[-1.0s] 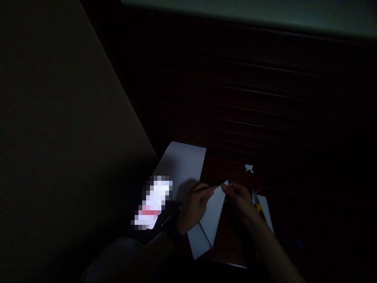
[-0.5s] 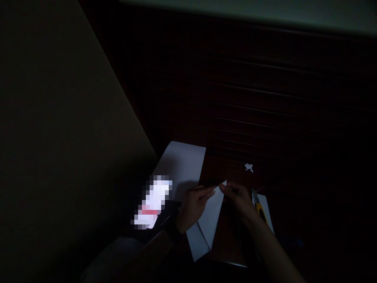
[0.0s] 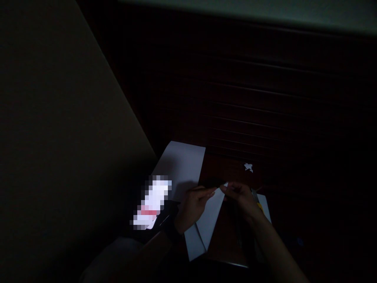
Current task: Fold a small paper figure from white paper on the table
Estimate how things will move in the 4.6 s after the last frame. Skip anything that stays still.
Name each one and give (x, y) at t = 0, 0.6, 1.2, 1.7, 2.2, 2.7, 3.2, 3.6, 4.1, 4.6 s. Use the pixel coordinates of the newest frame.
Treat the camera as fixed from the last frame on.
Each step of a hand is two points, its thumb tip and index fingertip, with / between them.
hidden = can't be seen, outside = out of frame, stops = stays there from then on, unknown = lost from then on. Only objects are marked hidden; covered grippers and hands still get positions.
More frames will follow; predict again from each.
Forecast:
folded white paper: (206, 220) (207, 220) (207, 221) (207, 220) (206, 219) (207, 223) (213, 222) (214, 220) (216, 216) (214, 216)
right hand: (225, 188)/(223, 189) (227, 187)/(227, 186) (228, 186)/(227, 187) (228, 186)/(228, 186) (229, 186)/(229, 186) (229, 185)/(230, 187) (229, 184)/(228, 187) (225, 186)/(224, 190) (230, 185)/(228, 188) (231, 183)/(230, 187)

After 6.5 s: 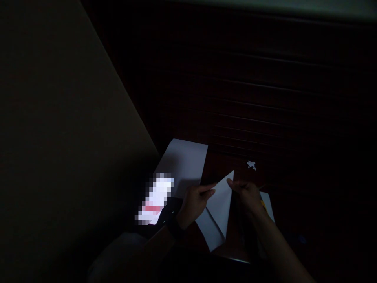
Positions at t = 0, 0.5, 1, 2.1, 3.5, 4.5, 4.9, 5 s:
folded white paper: (217, 211) (219, 209) (218, 208) (216, 203) (214, 201) stops
left hand: (215, 190)/(218, 183) (214, 191)/(217, 185) (213, 189)/(215, 184) (210, 186)/(212, 180) (207, 181)/(208, 176) (204, 178)/(206, 173) stops

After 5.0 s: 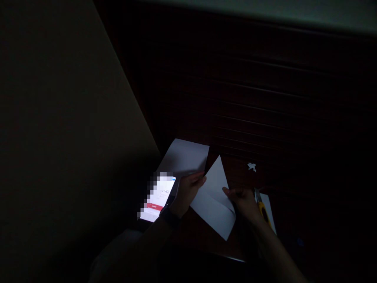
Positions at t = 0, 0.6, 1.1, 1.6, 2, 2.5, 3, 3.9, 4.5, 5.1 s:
folded white paper: (216, 200) (214, 200) (213, 205) (215, 204) (214, 204) (216, 202) (220, 202) (221, 206) (221, 228) (219, 226)
left hand: (207, 178)/(208, 174) (206, 177)/(207, 184) (207, 178)/(209, 185) (210, 179)/(211, 188) (211, 180)/(213, 190) (212, 180)/(214, 190) (216, 186)/(215, 192) (215, 186)/(215, 194) (220, 203)/(211, 208) (220, 197)/(220, 200)
right hand: (227, 190)/(226, 200) (227, 191)/(228, 200) (225, 193)/(226, 203) (224, 194)/(221, 199) (223, 194)/(222, 201) (221, 196)/(217, 198) (223, 195)/(219, 197) (225, 193)/(221, 195) (227, 189)/(229, 194) (230, 184)/(231, 191)

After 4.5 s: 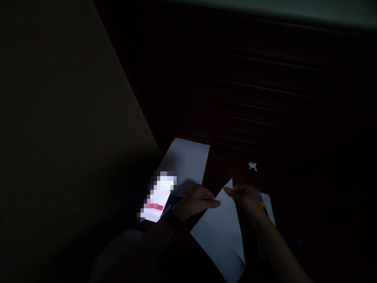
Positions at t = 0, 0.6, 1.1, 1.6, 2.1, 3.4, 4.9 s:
folded white paper: (223, 230) (220, 227) (217, 213) (214, 207) (213, 199) (208, 200) (208, 194)
left hand: (221, 203)/(212, 209) (221, 197)/(221, 200) (215, 185)/(220, 181) (212, 182)/(215, 177) (208, 179)/(210, 173) (201, 174)/(201, 170) (198, 172)/(199, 168)
right hand: (229, 189)/(230, 194) (231, 184)/(232, 192) (230, 186)/(227, 193) (226, 189)/(227, 199) (223, 192)/(227, 205) (223, 199)/(228, 210) (226, 198)/(231, 208)

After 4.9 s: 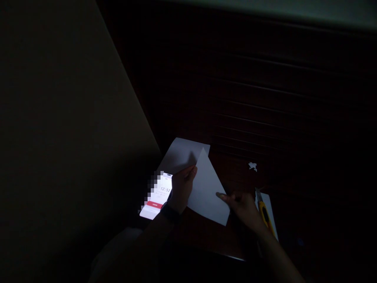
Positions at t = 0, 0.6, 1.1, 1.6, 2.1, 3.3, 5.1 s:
folded white paper: (207, 192) (221, 212) (213, 220) (215, 221) (226, 252) outside (216, 206)
left hand: (197, 170)/(198, 166) (217, 187)/(219, 193) (210, 180)/(210, 186) (201, 173)/(205, 175) (207, 197)/(210, 193) outside/(208, 265) (197, 186)/(200, 186)
right hand: (224, 196)/(229, 206) (227, 189)/(229, 198) (219, 200)/(224, 214) (225, 205)/(232, 218) (229, 233)/(242, 240) outside (232, 201)/(230, 189)

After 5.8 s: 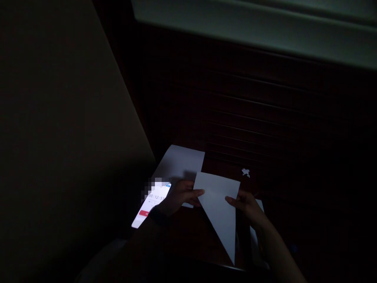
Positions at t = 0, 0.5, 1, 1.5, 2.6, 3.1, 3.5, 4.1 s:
folded white paper: (220, 207) (223, 209) (225, 219) (212, 195) (212, 214) (211, 212) (213, 206) (214, 206)
left hand: (203, 191)/(207, 189) (208, 199)/(211, 195) (205, 198)/(209, 196) (200, 179)/(211, 186) unknown
right hand: (230, 199)/(225, 194) (227, 203)/(222, 197) (229, 205)/(223, 202) (227, 206)/(216, 191) (223, 207)/(220, 200) (223, 199)/(223, 197) (225, 194)/(226, 198) (220, 200)/(217, 198)

